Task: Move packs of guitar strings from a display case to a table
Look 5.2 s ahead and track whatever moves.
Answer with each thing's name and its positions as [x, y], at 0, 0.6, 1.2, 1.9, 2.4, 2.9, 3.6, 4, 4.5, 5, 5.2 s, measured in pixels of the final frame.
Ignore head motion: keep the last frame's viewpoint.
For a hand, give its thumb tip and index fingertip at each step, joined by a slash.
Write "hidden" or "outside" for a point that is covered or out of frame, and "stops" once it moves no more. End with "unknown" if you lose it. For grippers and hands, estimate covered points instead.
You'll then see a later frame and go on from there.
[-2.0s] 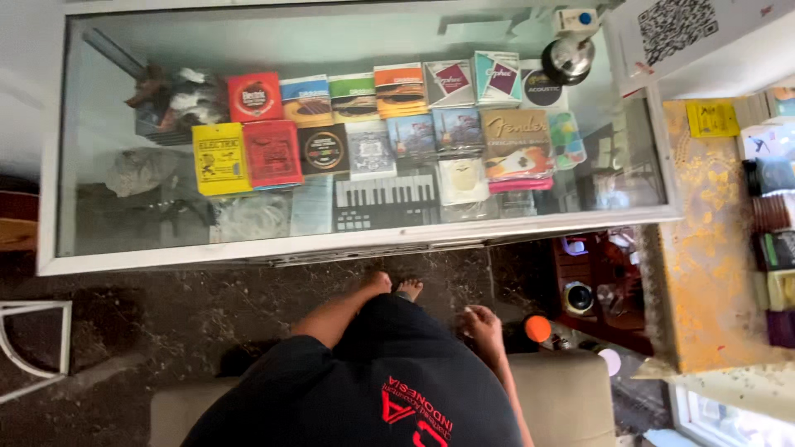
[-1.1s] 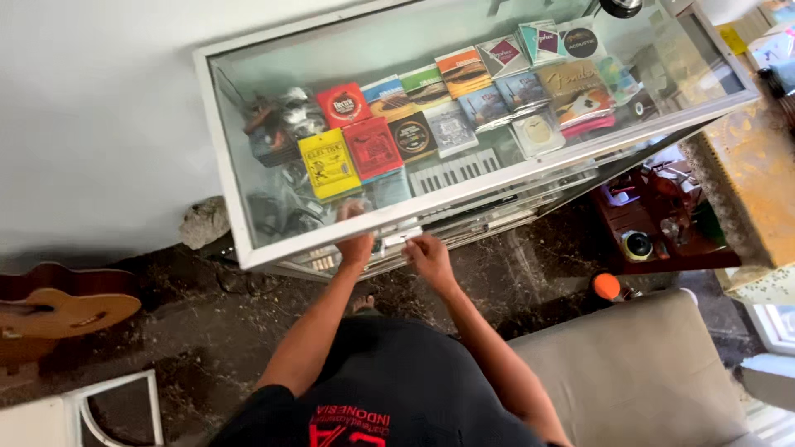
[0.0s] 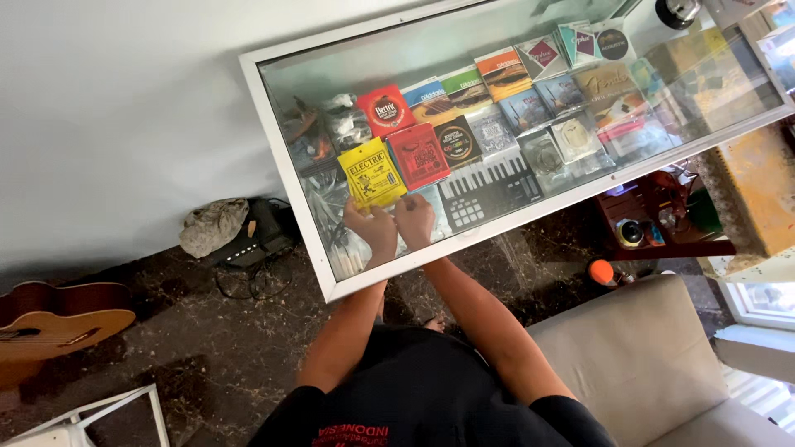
yellow Electric guitar string pack: [371, 174] [371, 175] [368, 184] [516, 273] [614, 291] [698, 243] [761, 181] [794, 154] [761, 112] [735, 50] [735, 38]
left hand: [374, 207]/[351, 196] [377, 205]/[359, 200] [370, 216]/[355, 206] [485, 271]/[484, 265] [581, 278]/[583, 274] [669, 240]/[668, 230] [726, 186]/[725, 172] [764, 151]/[763, 140] [752, 105]/[736, 102] [736, 40]/[722, 39] [739, 28]/[725, 29]
right hand: [399, 200]/[402, 197] [403, 197]/[404, 194] [388, 199]/[391, 203] [529, 293]/[525, 293] [618, 307]/[613, 305] [700, 260]/[694, 257] [772, 196]/[767, 194] outside/[792, 170] [763, 126]/[754, 129] [733, 65]/[727, 73] [724, 60]/[719, 70]

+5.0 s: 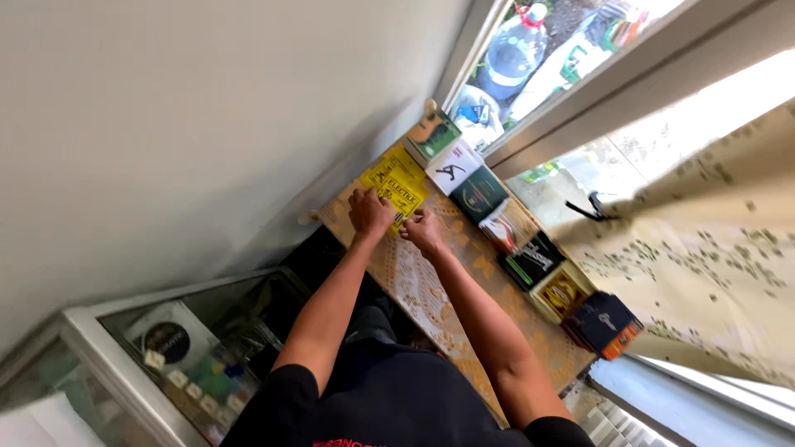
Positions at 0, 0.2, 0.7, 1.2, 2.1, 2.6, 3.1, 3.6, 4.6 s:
yellow Electric guitar string pack: [400, 197] [399, 175] [405, 174] [399, 184] stops
left hand: [385, 199]/[377, 192] [382, 182]/[377, 175] [385, 173]/[379, 162] [366, 244]/[359, 240] [365, 424]/[371, 420] outside outside outside outside
right hand: [405, 216]/[417, 211] [400, 205]/[414, 200] [402, 201]/[414, 195] [413, 291]/[411, 285] [442, 442]/[438, 438] outside outside outside outside

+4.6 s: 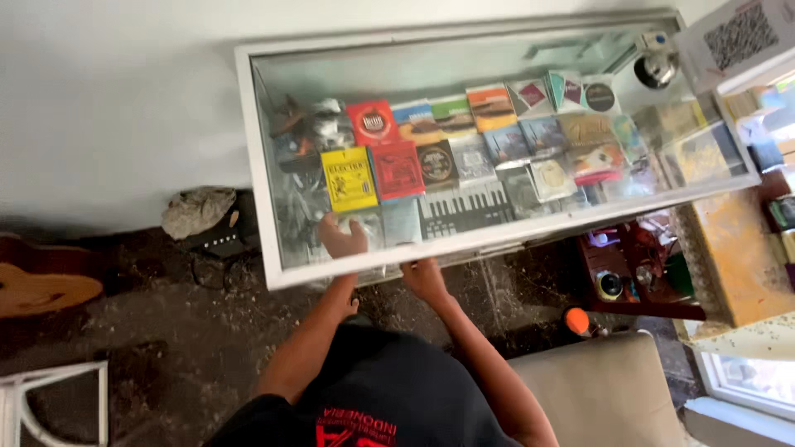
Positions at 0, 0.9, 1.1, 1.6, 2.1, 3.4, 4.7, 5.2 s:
yellow Electric guitar string pack: [349, 179] [352, 182] [344, 189] [406, 215] [557, 267] [743, 256] [732, 136] [727, 116]
left hand: [352, 221]/[333, 210] [347, 210]/[335, 205] [337, 215]/[333, 217] [393, 233]/[384, 228] [538, 278]/[534, 256] [731, 244]/[735, 233] [743, 122]/[724, 120] [737, 101]/[724, 98]
right hand: [403, 257]/[399, 253] [360, 223]/[366, 201] [367, 222]/[371, 209] [432, 237]/[430, 231] [568, 296]/[568, 289] [741, 277]/[739, 276] [742, 145]/[733, 150] [725, 129]/[715, 135]

